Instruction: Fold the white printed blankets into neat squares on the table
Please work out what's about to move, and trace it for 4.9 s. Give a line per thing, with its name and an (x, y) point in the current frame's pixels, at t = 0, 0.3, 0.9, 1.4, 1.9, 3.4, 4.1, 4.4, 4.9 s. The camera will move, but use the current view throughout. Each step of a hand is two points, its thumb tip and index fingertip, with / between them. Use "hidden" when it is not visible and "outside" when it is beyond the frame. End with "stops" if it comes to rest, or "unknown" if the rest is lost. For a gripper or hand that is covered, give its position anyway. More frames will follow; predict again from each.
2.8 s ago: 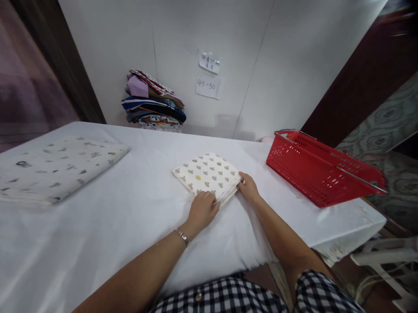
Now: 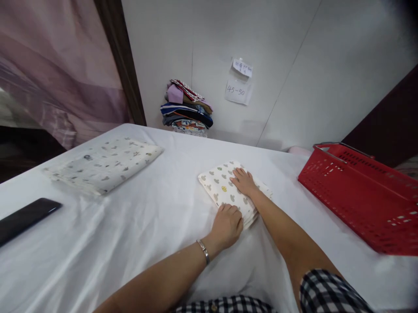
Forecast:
white folded blanket with grey animal print: (232, 188) (232, 189) (235, 190) (234, 191) (233, 192) (221, 181) stops
left hand: (242, 219)/(240, 223) (242, 219)/(240, 223) (229, 205)/(230, 209) (211, 173)/(207, 171) (211, 174)/(206, 176) (190, 194)/(193, 183) (185, 184)/(190, 176) (181, 183)/(184, 178) (206, 167)/(202, 160)
right hand: (231, 178)/(232, 172) (221, 182)/(221, 173) (219, 193)/(216, 184) (257, 189)/(257, 181) (256, 188)/(257, 184) (229, 211)/(222, 199) (234, 210)/(222, 198) stops

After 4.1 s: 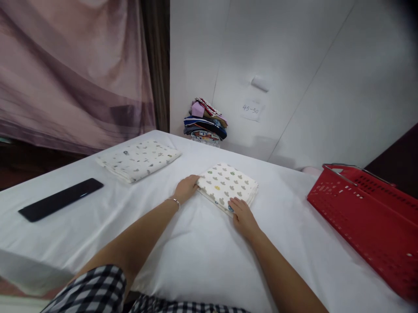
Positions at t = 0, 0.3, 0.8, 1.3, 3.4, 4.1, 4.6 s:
white folded blanket with grey animal print: (227, 185) (226, 185) (228, 186) (229, 186) (225, 189) (227, 192) (236, 200)
left hand: (196, 185)/(201, 179) (193, 183)/(196, 180) (216, 172)/(213, 166) (220, 173)/(215, 166) (200, 183)/(195, 177) (201, 183)/(195, 176) (211, 190)/(207, 182)
right hand: (237, 215)/(227, 203) (237, 216)/(226, 204) (237, 217)/(225, 205) (237, 218)/(225, 205) (249, 184)/(252, 179) (241, 184)/(246, 182) (253, 198)/(256, 204)

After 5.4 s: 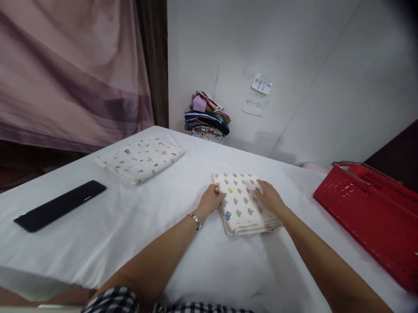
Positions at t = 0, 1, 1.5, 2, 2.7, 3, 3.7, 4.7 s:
right hand: (253, 191)/(255, 181) (229, 193)/(228, 184) (228, 195)/(227, 186) (230, 195)/(228, 186) (252, 187)/(253, 181) (257, 189)/(257, 183) (231, 206)/(230, 196) (251, 204)/(250, 193)

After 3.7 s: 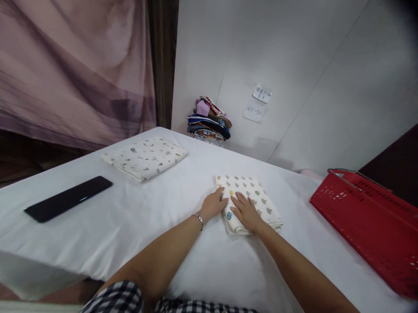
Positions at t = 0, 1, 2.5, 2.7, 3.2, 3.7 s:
right hand: (233, 207)/(231, 197) (251, 205)/(250, 195) (246, 210)/(244, 202) (246, 210)/(244, 203) unknown

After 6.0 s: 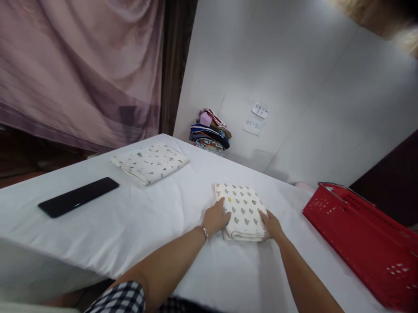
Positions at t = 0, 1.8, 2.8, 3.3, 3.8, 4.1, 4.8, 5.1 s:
white folded blanket with grey animal print: (242, 210) (227, 212) (228, 215) stops
left hand: (228, 213)/(223, 198) (206, 209)/(201, 200) (205, 211)/(202, 202) (203, 213)/(201, 203) (203, 212)/(201, 202) (204, 211)/(203, 202) (213, 219)/(203, 205) (209, 215)/(201, 209)
right hand: (261, 211)/(260, 210) (247, 224)/(247, 214) (248, 228)/(248, 221) (246, 229)/(248, 224) (246, 225)/(247, 221) (246, 227)/(247, 220) (252, 229)/(252, 221) (255, 227)/(258, 219)

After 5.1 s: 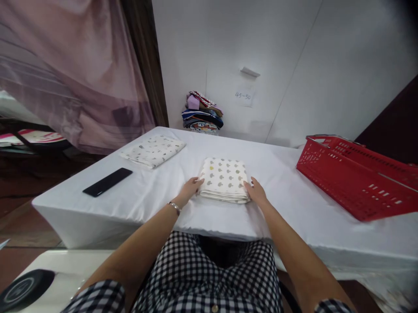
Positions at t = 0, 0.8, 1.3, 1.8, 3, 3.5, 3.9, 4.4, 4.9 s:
white folded blanket with grey animal print: (223, 178) (224, 178) (223, 178) (223, 177) (223, 177) (224, 179) (223, 169) (221, 166) (220, 166)
left hand: (204, 180)/(199, 179) (208, 192)/(210, 187) (216, 189)/(215, 192) (217, 191)/(216, 194) (211, 196)/(216, 194) (208, 170)/(204, 174) (209, 160)/(205, 159) (210, 174)/(211, 173) (212, 177)/(211, 181)
right hand: (244, 182)/(249, 178) (246, 193)/(242, 191) (240, 190)/(238, 193) (237, 196)/(236, 196) (240, 200)/(236, 196) unknown

